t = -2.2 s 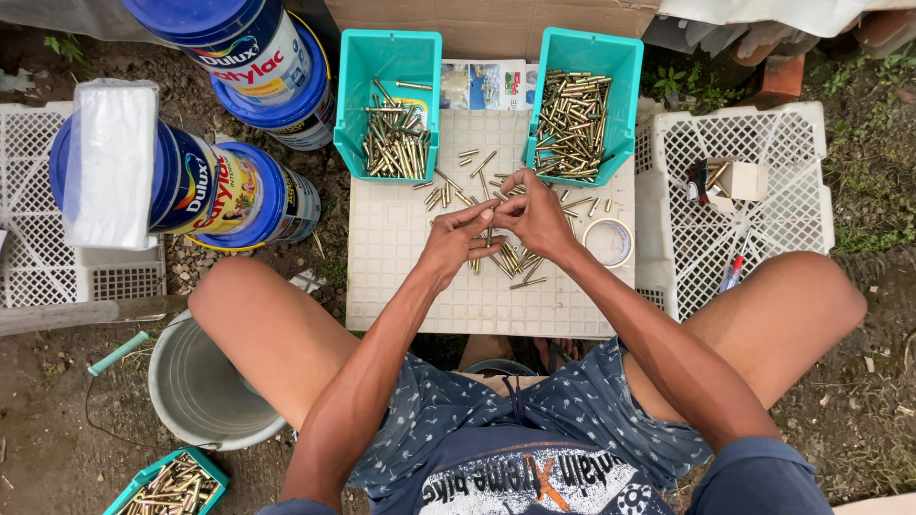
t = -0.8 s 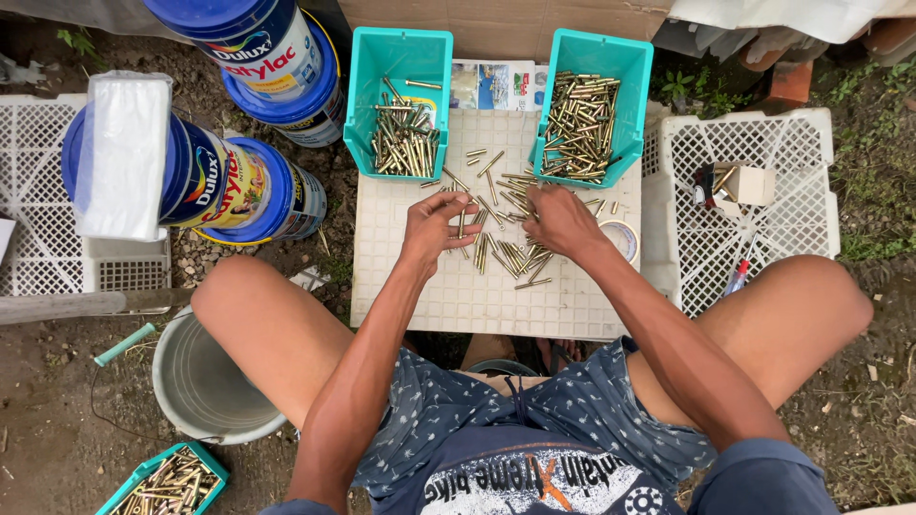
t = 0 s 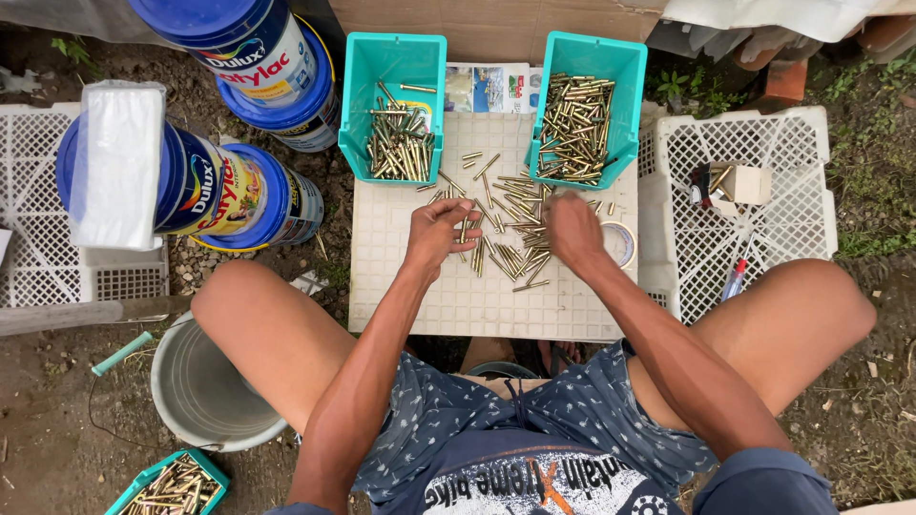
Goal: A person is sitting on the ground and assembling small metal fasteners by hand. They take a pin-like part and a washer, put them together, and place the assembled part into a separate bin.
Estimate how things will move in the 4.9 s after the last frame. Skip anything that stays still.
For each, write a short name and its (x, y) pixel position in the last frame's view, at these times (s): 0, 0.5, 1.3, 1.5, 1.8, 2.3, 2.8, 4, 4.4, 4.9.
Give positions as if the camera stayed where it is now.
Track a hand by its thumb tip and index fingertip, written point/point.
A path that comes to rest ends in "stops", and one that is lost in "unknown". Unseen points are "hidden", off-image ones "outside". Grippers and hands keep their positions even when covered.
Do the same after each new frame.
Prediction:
brass-colored anchor bolt: (464, 229) (476, 232) (482, 227) (484, 228) (488, 229) (487, 227) (481, 232) (482, 228) stops
left hand: (469, 205)/(472, 204) (487, 215)/(483, 211) (488, 220)/(485, 215) (490, 221)/(488, 217) (494, 225)/(491, 220) (487, 210)/(489, 206) (484, 212)/(487, 212) (487, 236)/(483, 226) stops
right hand: (552, 222)/(546, 216) (561, 201)/(566, 203) (562, 198)/(564, 204) (540, 193)/(545, 196) (502, 203)/(501, 202) (498, 207)/(494, 207) (494, 210)/(485, 206) (495, 218)/(491, 218) (489, 216)/(502, 226) (489, 228)/(482, 216)

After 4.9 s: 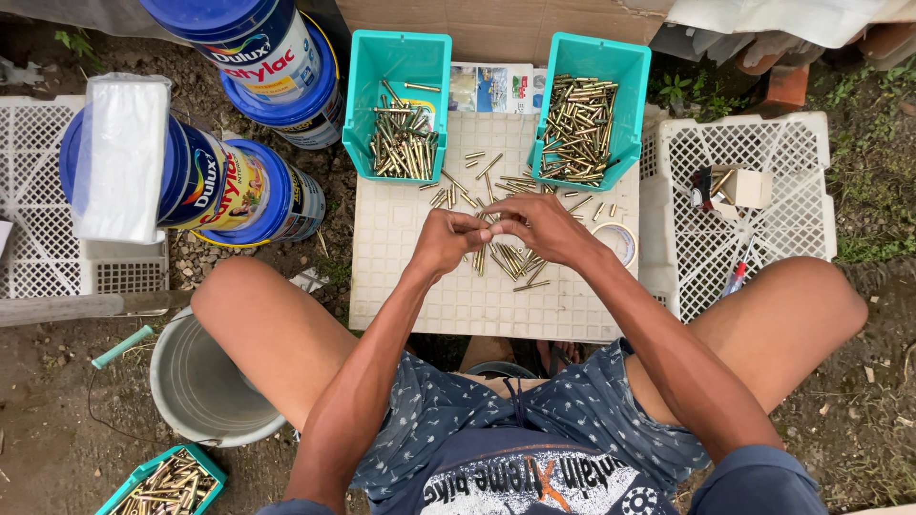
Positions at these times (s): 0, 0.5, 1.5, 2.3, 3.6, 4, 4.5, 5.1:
brass-colored anchor bolt: (484, 223) (488, 199) (485, 205) (486, 210) (488, 202) (487, 199) (487, 203) (474, 208)
left hand: (491, 235)/(489, 226) (472, 196)/(482, 214) (463, 189)/(468, 216) (466, 191)/(469, 220) (468, 189)/(469, 218) (465, 188)/(469, 217) (465, 188)/(468, 217) (461, 195)/(463, 224)
right hand: (492, 226)/(485, 215) (503, 197)/(498, 189) (496, 214)/(511, 207) (494, 218)/(516, 216) (494, 212)/(506, 203) (492, 212)/(501, 200) (497, 212)/(510, 208) (491, 207)/(506, 216)

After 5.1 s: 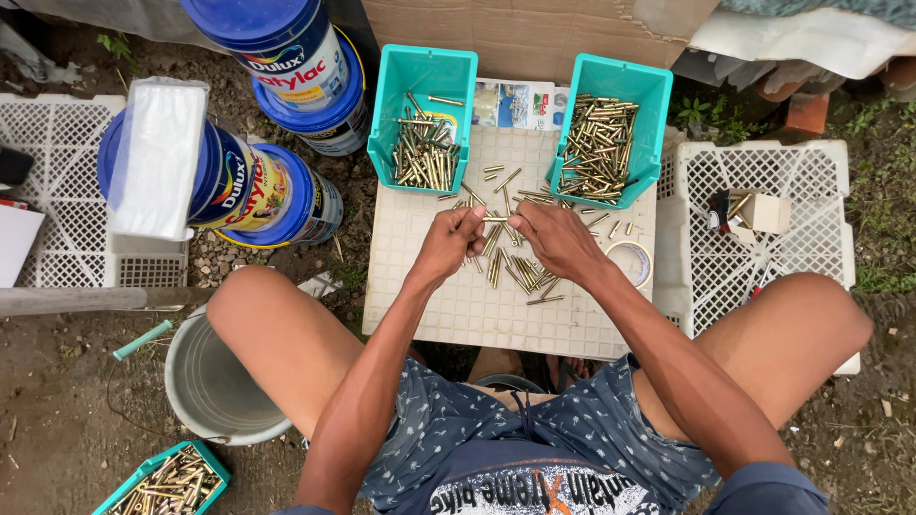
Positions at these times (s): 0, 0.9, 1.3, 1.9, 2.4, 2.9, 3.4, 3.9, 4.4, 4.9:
brass-colored anchor bolt: (495, 219) (388, 195) hidden hidden hidden hidden hidden hidden hidden hidden
brass-colored anchor bolt: hidden hidden hidden hidden (516, 216) (506, 215) (500, 226) (495, 237) stops
left hand: (483, 206)/(483, 235) (396, 190)/(389, 192) (462, 234)/(465, 232) (477, 256)/(472, 251) (473, 247)/(474, 252) (488, 241)/(487, 241) (499, 236)/(500, 227) (488, 229)/(492, 237) (494, 234)/(495, 242) (494, 240)/(495, 241)
right hand: (513, 218)/(526, 229) (496, 232)/(517, 247) (516, 255)/(520, 245) (504, 265)/(510, 258) (522, 210)/(521, 200) (517, 202)/(522, 189) (501, 230)/(507, 220) (580, 240)/(582, 230) (546, 242)/(531, 247) (532, 246)/(528, 241)

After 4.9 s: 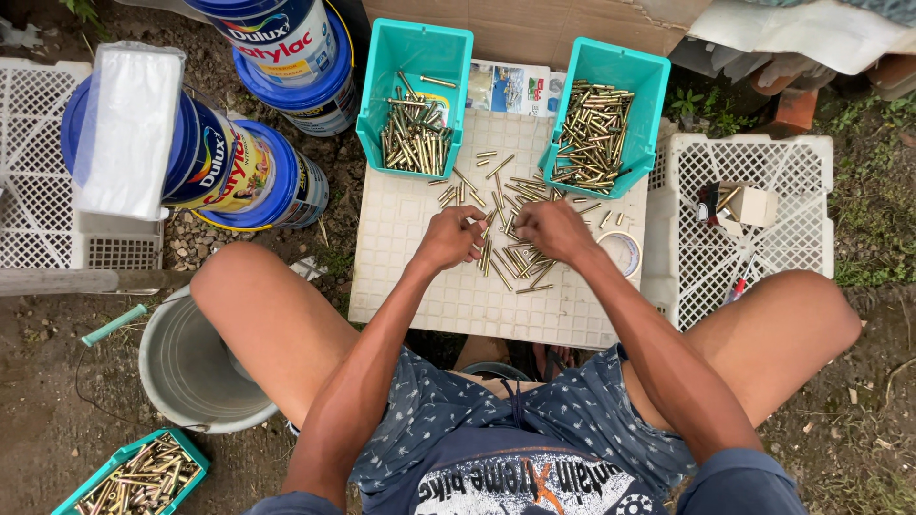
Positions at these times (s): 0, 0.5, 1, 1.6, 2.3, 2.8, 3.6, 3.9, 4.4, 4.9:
right hand: (522, 233)/(517, 229) (505, 214)/(501, 206) (497, 225)/(500, 213) (530, 222)/(516, 223) (528, 223)/(544, 227) (528, 234)/(542, 237) (530, 231)/(533, 231) (531, 231)/(529, 222) (510, 214)/(510, 202) (503, 217)/(503, 206)

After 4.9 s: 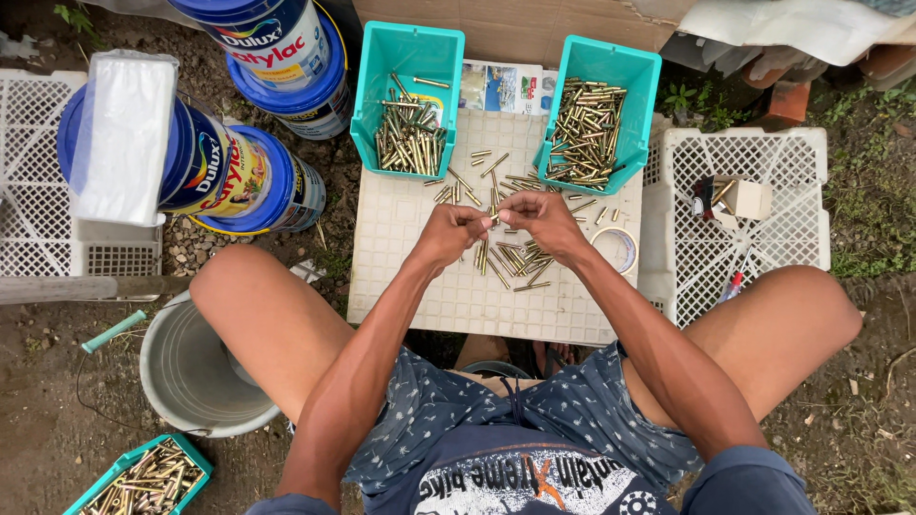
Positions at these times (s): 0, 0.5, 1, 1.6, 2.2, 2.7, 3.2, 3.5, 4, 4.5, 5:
left hand: (488, 224)/(494, 221) (492, 215)/(493, 219) (488, 215)/(490, 215) (487, 215)/(487, 215) (491, 218)/(490, 219) (485, 218)/(487, 215) (484, 215)/(494, 213) (479, 204)/(493, 207) stops
right hand: (497, 216)/(498, 206) (491, 222)/(492, 205) (522, 252)/(527, 245) (511, 235)/(507, 222) (504, 222)/(497, 209) (504, 219)/(498, 212) (501, 218)/(509, 225) (513, 199)/(523, 218) (503, 213)/(516, 228) (500, 225)/(516, 207) (505, 213)/(526, 221)

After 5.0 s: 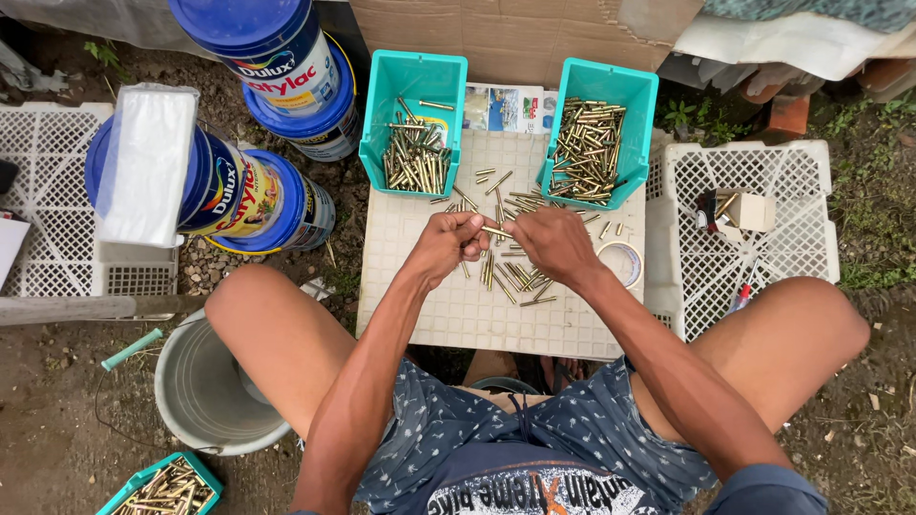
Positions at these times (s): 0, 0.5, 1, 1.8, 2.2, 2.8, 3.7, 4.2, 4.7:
brass-colored anchor bolt: (495, 232) (489, 227) (491, 227) (443, 200) hidden hidden hidden hidden hidden
left hand: (482, 217)/(495, 223) (476, 212)/(489, 220) (480, 218)/(493, 219) (440, 213)/(439, 213) (441, 207)/(427, 200) (489, 252)/(476, 249) (470, 217)/(471, 217) stops
right hand: (508, 229)/(529, 237) (501, 233)/(516, 244) (506, 220)/(520, 248) (503, 218)/(507, 245) (518, 217)/(523, 236) (530, 229)/(533, 232) (515, 260)/(519, 249) (527, 252)/(516, 246) (497, 250)/(500, 242)

